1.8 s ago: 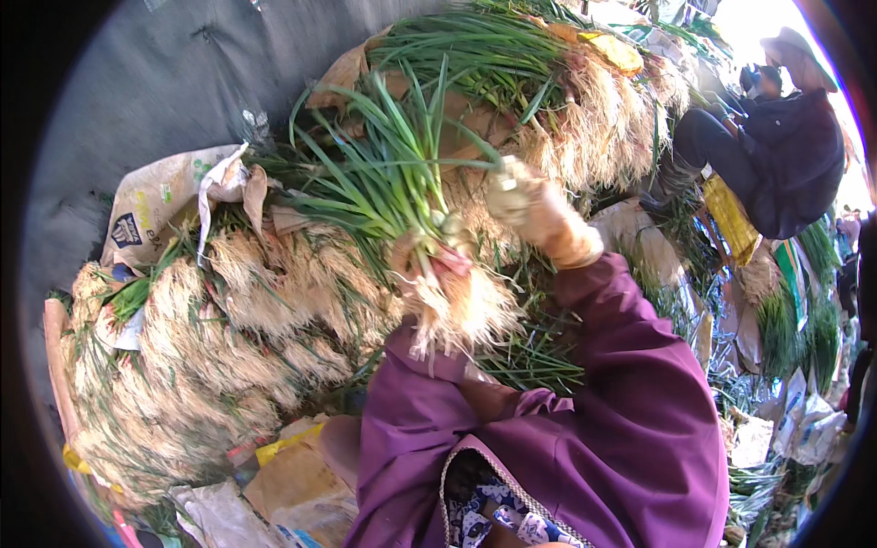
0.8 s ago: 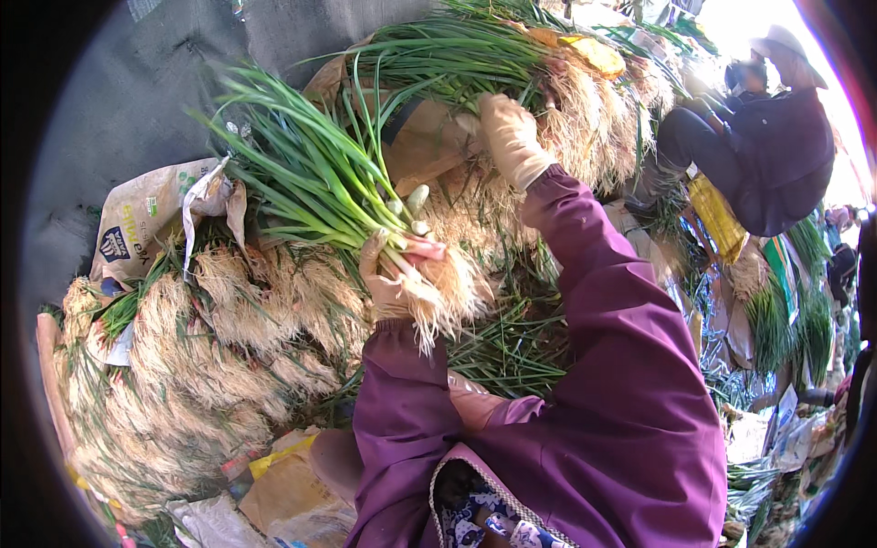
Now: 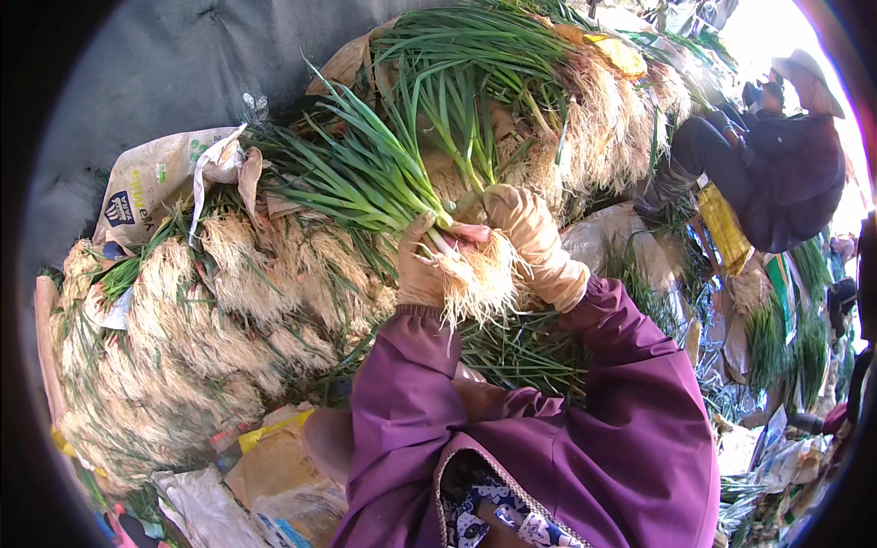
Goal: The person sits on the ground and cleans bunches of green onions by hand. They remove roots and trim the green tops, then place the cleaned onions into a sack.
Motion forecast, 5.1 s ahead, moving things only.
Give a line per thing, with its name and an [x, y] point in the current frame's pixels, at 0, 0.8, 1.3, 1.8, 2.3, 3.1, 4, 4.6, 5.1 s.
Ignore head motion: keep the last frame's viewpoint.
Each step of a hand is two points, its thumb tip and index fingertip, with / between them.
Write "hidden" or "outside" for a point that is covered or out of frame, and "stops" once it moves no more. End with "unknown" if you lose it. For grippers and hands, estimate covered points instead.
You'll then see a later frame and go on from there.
bunch of green onions: [422, 219] [397, 220] [402, 219] [408, 236] [388, 235] [413, 225] [391, 235] [420, 226] [413, 226]
left hand: [417, 216]/[439, 219] [398, 222]/[424, 214] [399, 223]/[412, 226] [394, 229]/[416, 232] [364, 229]/[398, 210] [408, 231]/[433, 216] [371, 239]/[396, 219] [415, 230]/[443, 228] [398, 237]/[427, 228]
right hand: [486, 217]/[485, 197] [510, 183]/[498, 166] [433, 187]/[431, 183] [425, 117]/[424, 128] [526, 327]/[523, 314] [481, 213]/[483, 208] [542, 192]/[531, 193] [495, 213]/[498, 213] [475, 212]/[480, 212]

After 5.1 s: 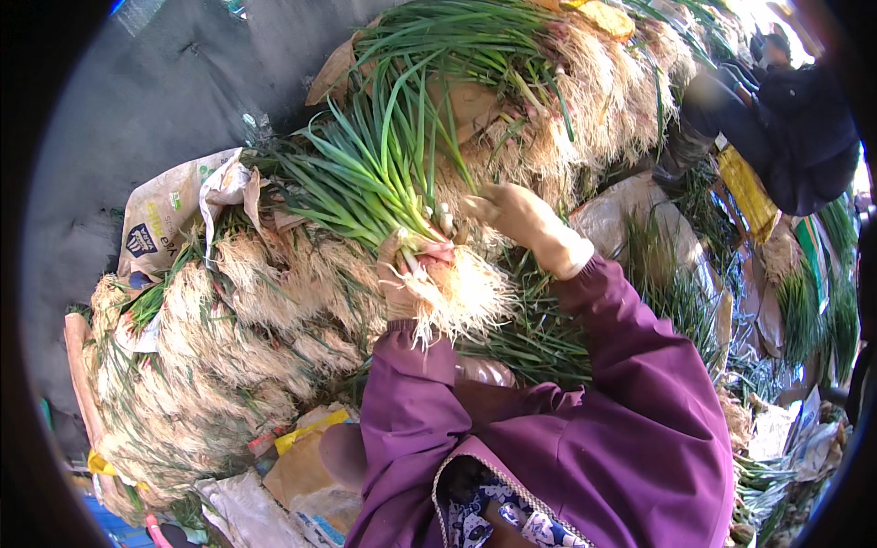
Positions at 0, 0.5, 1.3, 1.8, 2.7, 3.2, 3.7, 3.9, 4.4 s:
bunch of green onions: [408, 226] [390, 229] [408, 223] [400, 227] [411, 237] [418, 234] [427, 221] [433, 210] [408, 180]
left hand: [393, 239]/[422, 226] [369, 238]/[402, 228] [393, 231]/[424, 218] [387, 242]/[413, 231] [391, 246]/[427, 235] [408, 246]/[442, 235] [418, 224]/[457, 229] [424, 213]/[455, 212] [410, 197]/[433, 187]
right hand: [473, 203]/[480, 202] [514, 253]/[520, 245] [504, 193]/[492, 195] [477, 212]/[471, 210] [484, 186]/[472, 188] [500, 171]/[486, 155] [463, 213]/[464, 209] [486, 152]/[480, 127] [598, 235]/[574, 218]

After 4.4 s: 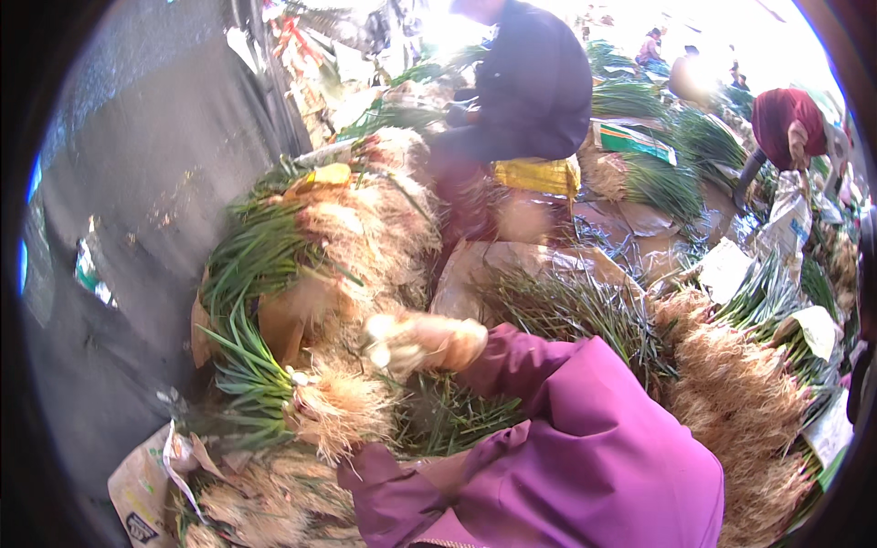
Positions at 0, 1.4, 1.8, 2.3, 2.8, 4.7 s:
bunch of green onions: [288, 386] [319, 382] [327, 385] [324, 385] [329, 405] [304, 401]
single green onion: hidden [336, 325] [325, 339] [314, 345] [349, 310] hidden
left hand: [297, 397]/[306, 381] [317, 387]/[338, 387] [330, 392]/[349, 407] [318, 395]/[340, 386] [326, 412]/[340, 397] [301, 411]/[322, 403]
right hand: [388, 338]/[370, 341] [397, 368]/[379, 364] [374, 329]/[342, 306] [430, 349]/[425, 343] [378, 346]/[377, 347] [317, 332]/[314, 343]

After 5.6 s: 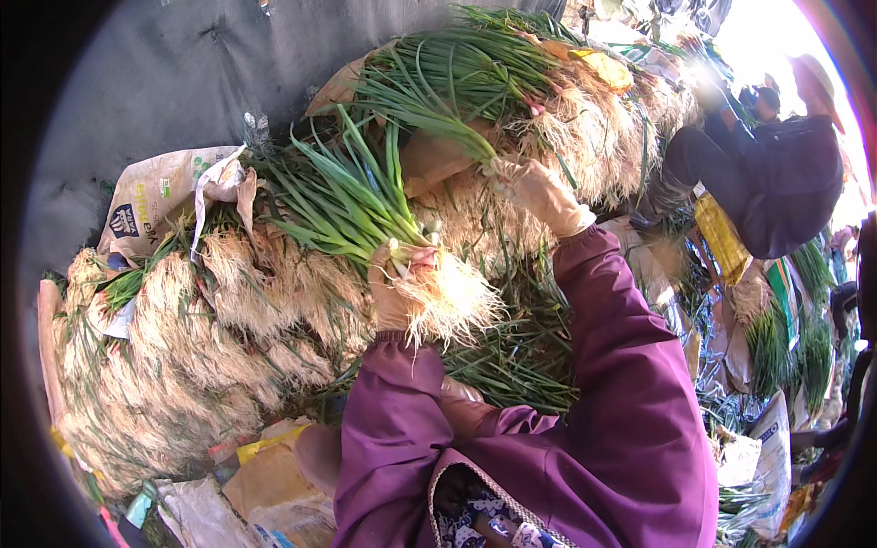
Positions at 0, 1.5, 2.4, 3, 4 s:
bunch of green onions: [395, 240] [399, 247] [397, 249] [405, 245] [414, 238]
few green onion stalks: [469, 140] [454, 165] [448, 192] [427, 205] hidden
left hand: [387, 246]/[409, 245] [380, 254]/[404, 261] [381, 254]/[411, 229] [394, 253]/[420, 259] [395, 247]/[418, 256]
right hand: [508, 157]/[493, 159] [485, 216]/[473, 215] [466, 238]/[471, 238] [454, 224]/[448, 210] [465, 212]/[470, 207]

